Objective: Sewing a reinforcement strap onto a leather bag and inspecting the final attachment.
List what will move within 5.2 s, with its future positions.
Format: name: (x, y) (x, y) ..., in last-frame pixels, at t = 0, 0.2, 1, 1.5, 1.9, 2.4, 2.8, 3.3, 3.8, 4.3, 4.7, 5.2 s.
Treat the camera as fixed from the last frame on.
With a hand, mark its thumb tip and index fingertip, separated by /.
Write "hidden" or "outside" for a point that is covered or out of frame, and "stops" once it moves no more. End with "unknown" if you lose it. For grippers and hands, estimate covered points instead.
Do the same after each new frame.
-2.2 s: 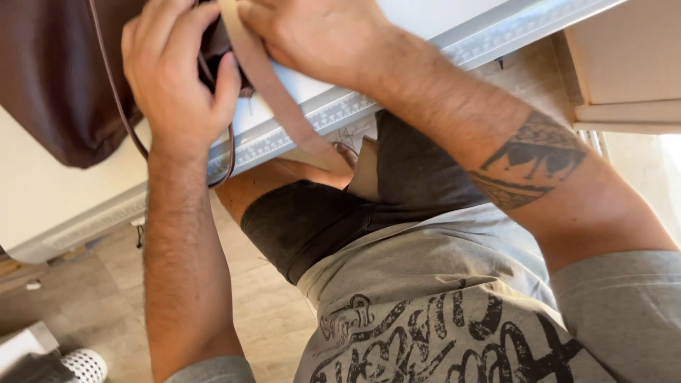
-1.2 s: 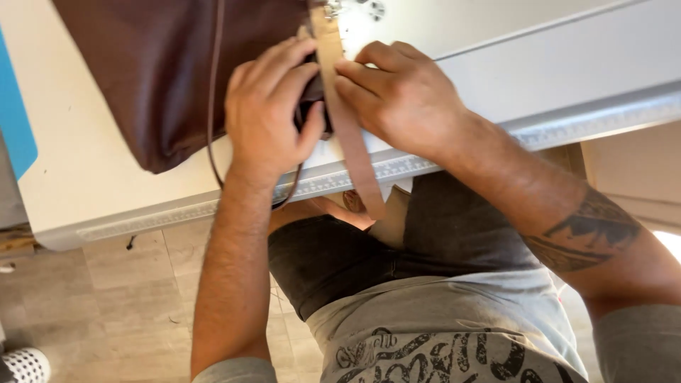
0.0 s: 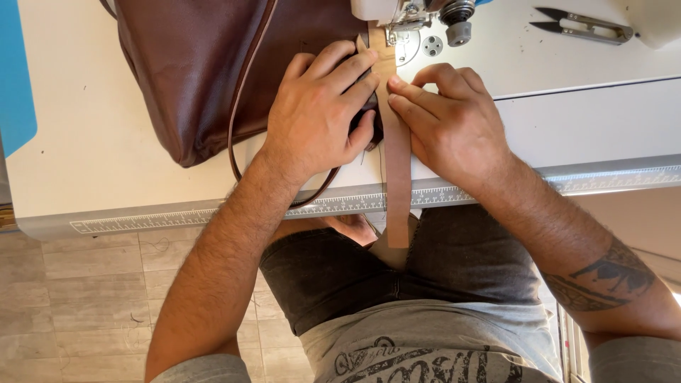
dark brown leather bag: (218, 59) (219, 52) (233, 33) outside outside outside outside (281, 7) (270, 0) outside outside outside
tan leather strap: (395, 136) (396, 137) (407, 135) (372, 127) (381, 123) (355, 124) (357, 158) (374, 166) (391, 179) (387, 146) (378, 142) (359, 152)
left hand: (370, 113)/(373, 77) (372, 104)/(374, 70) (288, 219)/(239, 181) (164, 110)/(147, 91) (102, 18)/(94, 23) outside outside outside outside (377, 165)/(380, 115) (350, 116)/(360, 92) (343, 108)/(371, 74)
right hand: (400, 99)/(392, 94) (405, 94)/(392, 87) (402, 142)/(418, 151) (392, 115)/(401, 131) (390, 117)/(400, 81) (362, 124)/(387, 82) (341, 147)/(367, 93) (336, 191)/(366, 131) (365, 249)/(373, 224) (406, 176)/(399, 177) (387, 176)/(381, 167) (366, 166)/(359, 161)

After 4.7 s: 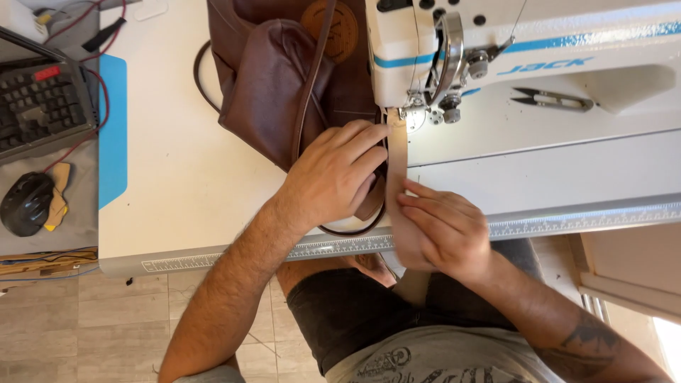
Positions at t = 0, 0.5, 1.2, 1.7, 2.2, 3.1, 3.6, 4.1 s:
dark brown leather bag: (293, 85) (293, 82) (293, 92) (299, 103) (300, 103) (298, 102) (295, 98) (300, 93)
tan leather strap: (397, 191) (382, 199) (388, 189) (402, 186) (404, 183) stops
left hand: (374, 172)/(382, 155) (368, 167)/(389, 142) (370, 168)/(386, 155) (379, 171)/(393, 151) (382, 172)/(396, 153) (383, 165)/(394, 145) (381, 156)/(392, 136) (379, 151)/(386, 139)
right hand: (406, 217)/(401, 210) (389, 209)/(383, 206) (415, 178)/(409, 159) (415, 173)/(407, 154) (416, 173)/(409, 155) (417, 154)/(409, 147) (418, 150)/(407, 139) (409, 155)/(406, 153)

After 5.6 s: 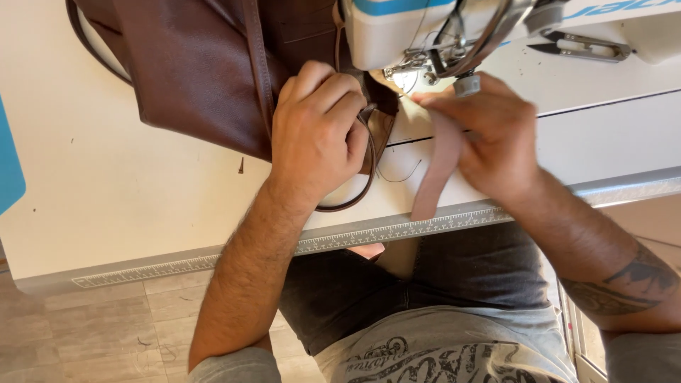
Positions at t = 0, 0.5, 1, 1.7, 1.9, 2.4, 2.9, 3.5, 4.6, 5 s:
dark brown leather bag: (223, 59) (220, 69) (223, 55) (228, 56) (221, 61) (220, 77) (223, 76) (224, 73) (211, 99) (216, 95)
tan leather strap: (447, 133) (397, 160) (384, 159) (389, 159) (387, 160) (389, 156) (394, 155) (388, 155) (394, 155) (396, 150)
left hand: (348, 115)/(353, 114) (351, 127)/(349, 135) (354, 129)/(356, 132) (364, 120)/(376, 111) (365, 120)/(371, 115) (364, 114)/(362, 117) (361, 116)/(360, 119) (359, 111)/(372, 103) (380, 101)/(369, 109) (375, 99)/(373, 101)
right hand: (425, 116)/(421, 101) (403, 136)/(395, 132) (402, 131)/(390, 134) (399, 127)/(395, 133) (398, 126)/(395, 137) (403, 118)/(397, 132) (401, 116)/(396, 124) (396, 127)/(391, 126) (401, 112)/(389, 117) (401, 117)/(391, 119)

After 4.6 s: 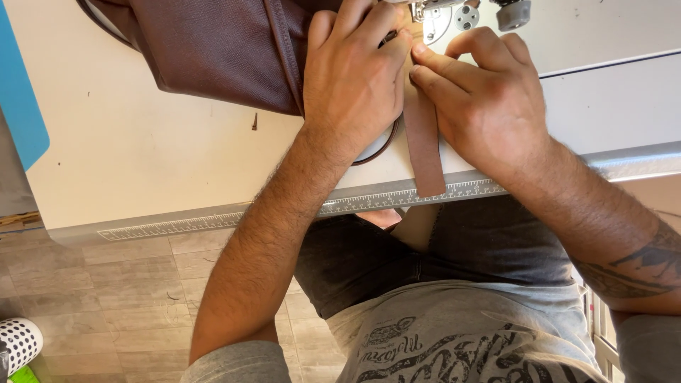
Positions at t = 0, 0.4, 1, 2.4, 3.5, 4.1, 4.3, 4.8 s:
dark brown leather bag: (223, 45) (228, 39) (231, 18) outside (229, 30) (221, 35) (217, 36) (210, 61)
tan leather strap: (420, 112) (423, 107) (486, 53) (429, 81) (425, 114) (414, 114) (410, 114) (413, 108)
left hand: (408, 49)/(395, 59) (402, 46)/(401, 49) (329, 78)/(364, 60) (333, 76)/(371, 12) (397, 106)/(403, 81) (405, 111)/(405, 75) (401, 105)/(404, 70) (397, 103)/(400, 67)
right hand: (431, 61)/(417, 68) (431, 67)/(420, 70) (460, 61)/(466, 71) (372, 160)/(417, 93) (377, 215)/(393, 174) (450, 113)/(431, 98) (453, 88)/(431, 73) (453, 76)/(430, 68)

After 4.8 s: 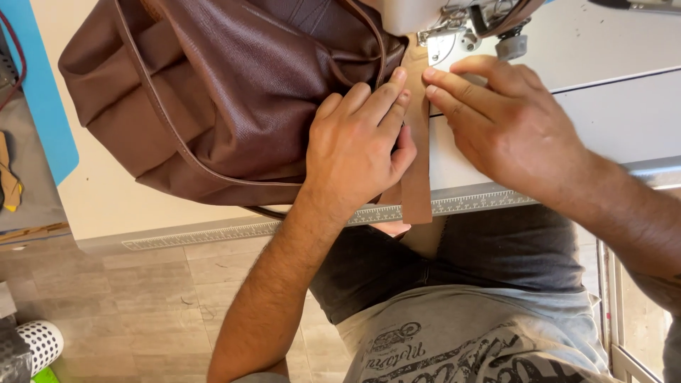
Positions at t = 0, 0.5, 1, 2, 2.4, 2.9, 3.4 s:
dark brown leather bag: (229, 90) (229, 100) (238, 108) (241, 111) (240, 117) (235, 115) (233, 112)
tan leather strap: (417, 130) (420, 126) (421, 126) (421, 126) (419, 126) (420, 118) (421, 110)
left hand: (402, 125)/(404, 92) (404, 123)/(405, 89) (404, 119)/(405, 88) (402, 114)/(406, 89) (405, 104)/(402, 95) (403, 102)/(403, 87) (404, 95)/(401, 84)
right hand: (455, 100)/(433, 94) (449, 94)/(432, 89) (451, 93)/(433, 85) (446, 108)/(431, 95) (440, 105)/(430, 95) (492, 94)/(486, 66) (488, 95)/(489, 61)

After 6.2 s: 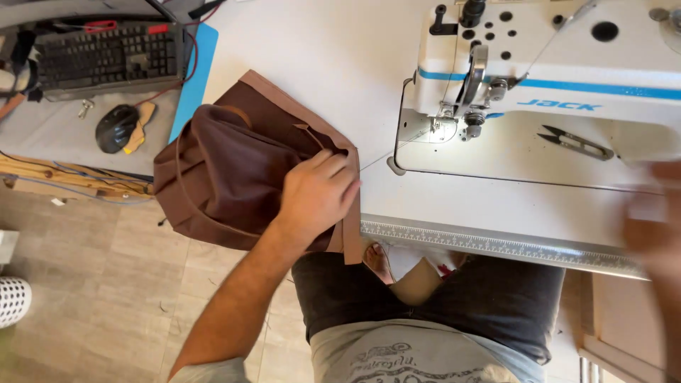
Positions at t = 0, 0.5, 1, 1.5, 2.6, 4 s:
dark brown leather bag: (253, 165) (254, 182) (275, 186) (270, 182) (283, 324) (320, 325)
tan leather strap: (352, 207) (355, 214) (378, 206) (377, 205) outside outside
metal thread snips: (578, 144) (559, 175) (400, 183) (385, 174) outside (418, 327)
left hand: (356, 183)/(347, 180) (366, 180)/(362, 185) (399, 161)/(385, 166) (399, 159)/(386, 166) (313, 367)/(303, 366) (282, 350)/(273, 346)

